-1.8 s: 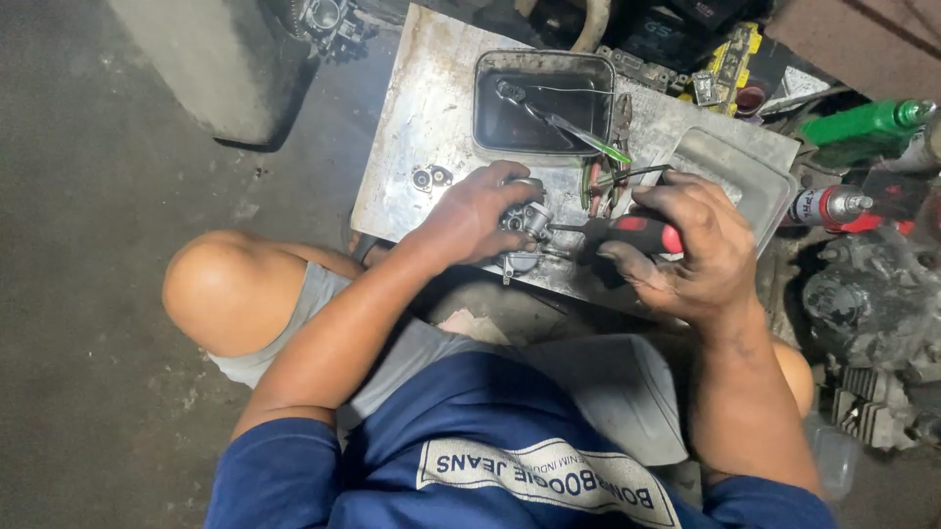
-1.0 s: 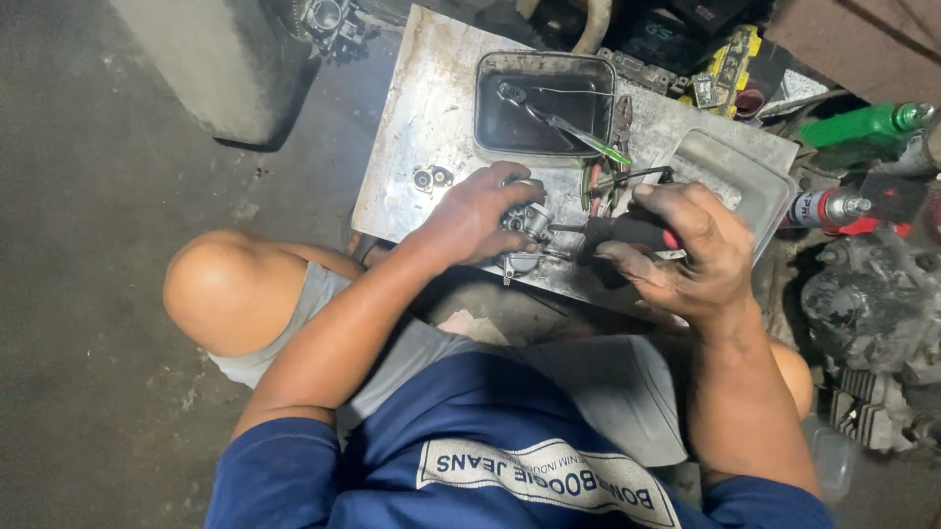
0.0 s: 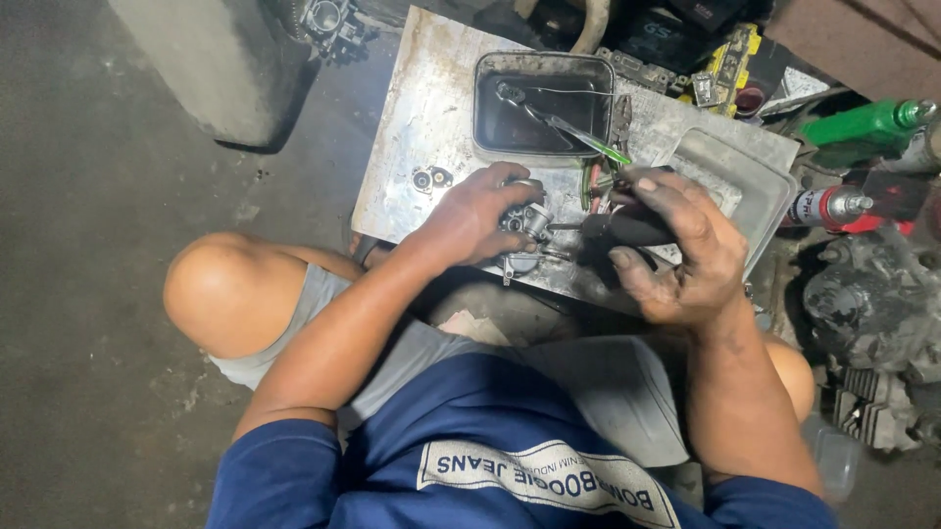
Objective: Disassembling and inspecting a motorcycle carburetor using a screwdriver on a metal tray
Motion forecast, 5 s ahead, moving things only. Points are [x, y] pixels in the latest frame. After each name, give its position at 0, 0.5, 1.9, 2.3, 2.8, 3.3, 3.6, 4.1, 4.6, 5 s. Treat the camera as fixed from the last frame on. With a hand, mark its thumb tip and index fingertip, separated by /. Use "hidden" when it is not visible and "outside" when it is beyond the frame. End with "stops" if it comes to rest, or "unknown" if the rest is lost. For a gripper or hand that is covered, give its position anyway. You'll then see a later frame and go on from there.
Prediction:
red and black screwdriver: [615, 228] [618, 231] [616, 224] [599, 229] [766, 212] [768, 211] [752, 200] [755, 198] [737, 195] [752, 193]
silver carburetor: [523, 228] [523, 228] [523, 227] [531, 228] [542, 231] [552, 232] [546, 229] stops
right hand: [605, 247]/[633, 185] [607, 244]/[639, 187] [609, 236]/[651, 166] [564, 243]/[579, 196] [711, 225]/[751, 193] [731, 220]/[753, 209] [717, 208]/[748, 199] [718, 204]/[750, 198] [706, 203]/[730, 194] [717, 200]/[749, 195]

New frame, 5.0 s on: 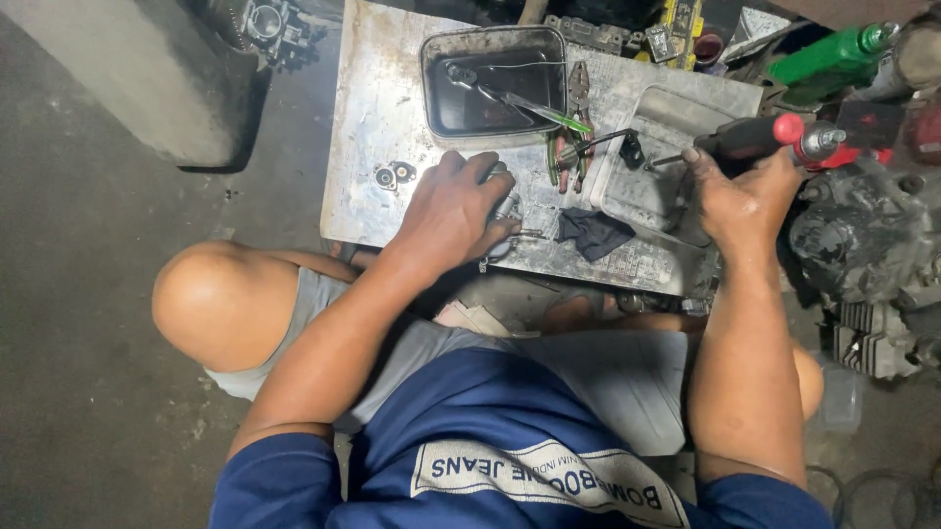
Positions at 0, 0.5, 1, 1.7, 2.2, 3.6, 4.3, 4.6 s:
red and black screwdriver: [732, 141] [732, 125] [612, 139] [576, 181] [557, 167] [528, 163] [523, 151] [518, 151]
silver carburetor: [501, 215] [502, 215] [493, 238] stops
left hand: [506, 225]/[505, 181] [495, 237]/[508, 176] [563, 257]/[563, 172] [527, 214]/[539, 158] [532, 207]/[542, 171] [539, 217]/[523, 179] [534, 213]/[519, 178] [528, 207]/[511, 172]
right hand: [696, 154]/[729, 143] [706, 153]/[718, 116] [592, 184]/[586, 153] [536, 227]/[543, 191] [673, 193]/[673, 158] [541, 246]/[540, 219] [547, 222]/[556, 200] [544, 215]/[548, 204]

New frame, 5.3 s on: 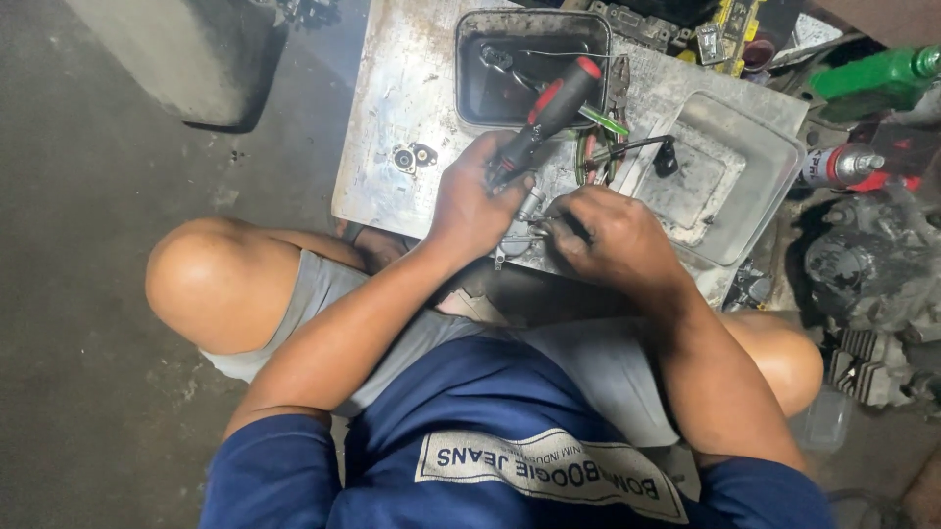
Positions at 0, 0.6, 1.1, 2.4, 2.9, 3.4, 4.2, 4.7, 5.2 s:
red and black screwdriver: [537, 129] [539, 133] [543, 132] [525, 129] [525, 131] [517, 171] [516, 169] [528, 166] [525, 141]
small metal screw: [541, 222] [535, 222] [529, 222] hidden hidden hidden [558, 206] [569, 205] [608, 182]
left hand: [529, 182]/[522, 145] [528, 181]/[524, 146] [525, 180]/[524, 146] [515, 179]/[512, 144] [520, 184]/[516, 152] [535, 211]/[531, 210] [536, 209]/[533, 208] [541, 208]/[536, 197] [541, 193]/[532, 175]
right hand: [556, 230]/[556, 214] [544, 232]/[541, 212] [538, 231]/[544, 212] [520, 221]/[538, 207] [541, 228]/[540, 208] [571, 215]/[570, 200] [584, 202]/[579, 187] [575, 217]/[584, 194] [612, 190]/[619, 183]

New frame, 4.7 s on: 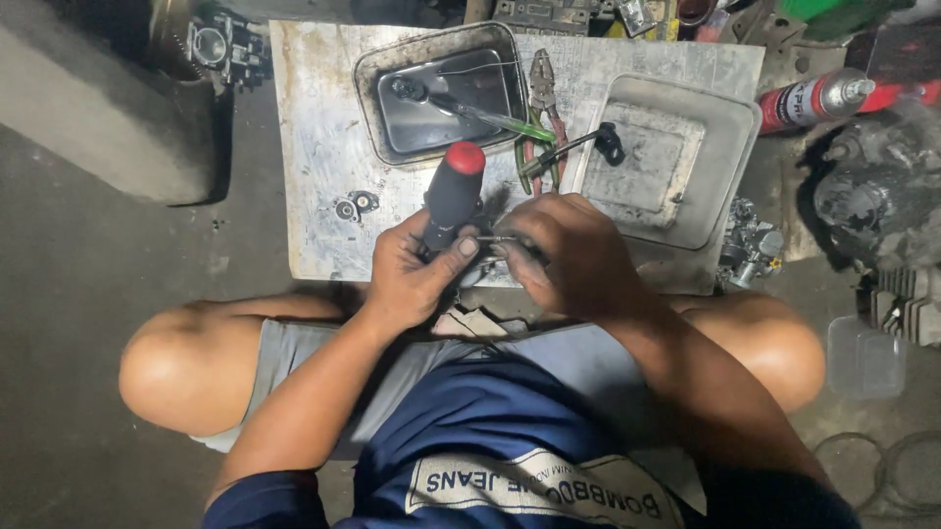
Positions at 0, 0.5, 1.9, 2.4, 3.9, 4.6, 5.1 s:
red and black screwdriver: [450, 206] [439, 183] [438, 178] [417, 160] [509, 209] [490, 187] [476, 176]
small metal screw: [497, 238] [529, 206] hidden [599, 185] hidden hidden hidden
left hand: [473, 245]/[467, 233] [468, 231]/[458, 213] [454, 226]/[449, 215] [441, 212]/[422, 185] [504, 254]/[502, 220] [490, 240]/[487, 205] [485, 231]/[479, 196]
right hand: [508, 247]/[507, 225] [534, 214]/[543, 203] [613, 185]/[614, 162] [616, 200]/[606, 179] [597, 205]/[594, 172] [604, 187]/[608, 164] [605, 186]/[610, 163]

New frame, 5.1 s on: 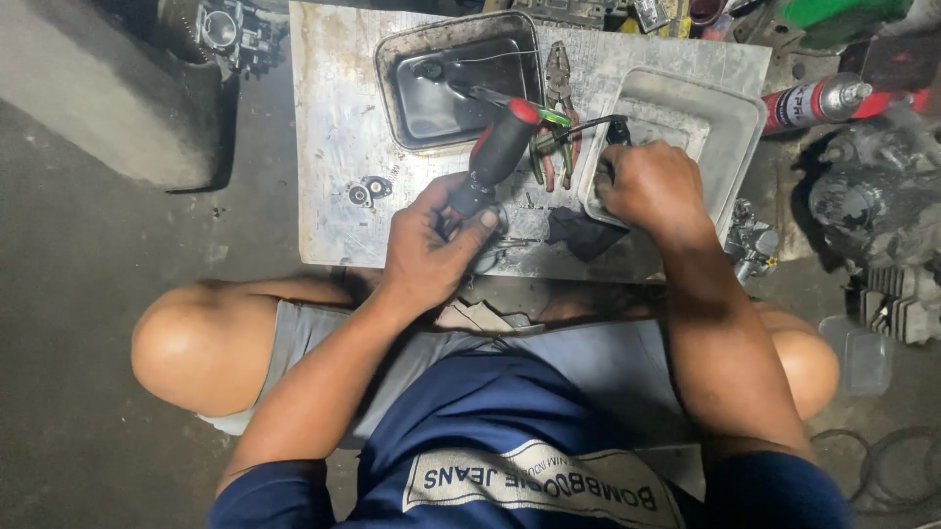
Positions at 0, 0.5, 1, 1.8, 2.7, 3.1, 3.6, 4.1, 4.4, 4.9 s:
red and black screwdriver: [490, 165] [452, 148] [457, 156] [462, 159] [544, 163] [573, 175] [641, 129] [619, 142] [604, 141] [593, 136]
silver carburetor: [490, 238] [490, 238] [490, 238] [490, 238] hidden hidden [477, 223] [488, 218] [497, 218] [498, 220]
small metal screw: hidden hidden [493, 230] [481, 205] hidden hidden hidden hidden hidden hidden
left hand: [497, 219]/[491, 185] [461, 202]/[450, 189] [465, 201]/[452, 179] [467, 202]/[455, 171] [472, 218]/[506, 165] [494, 203]/[483, 146] [499, 240]/[486, 161] [486, 224]/[481, 177] [506, 220]/[477, 180] [511, 212]/[499, 196]
right hand: [604, 186]/[610, 165] [588, 192]/[595, 175] [504, 230]/[505, 225] [493, 242]/[493, 235] [520, 202]/[528, 169] [525, 205]/[539, 170] [595, 158]/[644, 107] [559, 175]/[616, 128] [546, 169]/[602, 126] [539, 167]/[586, 126]

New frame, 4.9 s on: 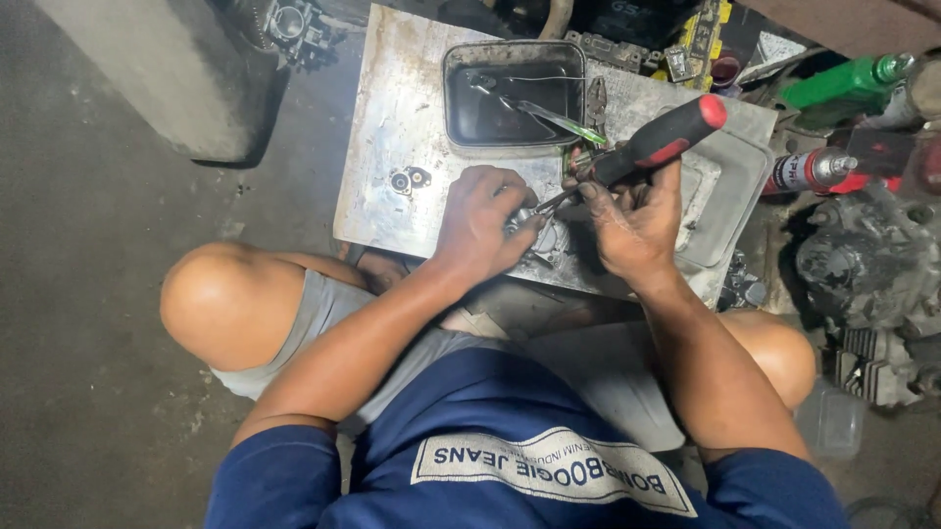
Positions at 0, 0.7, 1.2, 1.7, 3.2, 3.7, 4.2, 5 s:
red and black screwdriver: [629, 160] [626, 156] [612, 173] [624, 169] [615, 180] [619, 185] [614, 180] [602, 186]
left hand: [540, 220]/[532, 204] [541, 217]/[534, 206] [543, 214]/[538, 203] [548, 212]/[542, 203] [550, 221]/[537, 209] [553, 222]/[540, 209] [553, 221]/[540, 209] [531, 252]/[530, 205]
right hand: [577, 180]/[625, 151] [573, 176]/[615, 150] [567, 189]/[595, 172] [603, 192]/[711, 96] [629, 168]/[664, 135] [624, 170]/[656, 141] [622, 196]/[626, 135] [602, 193]/[614, 115]

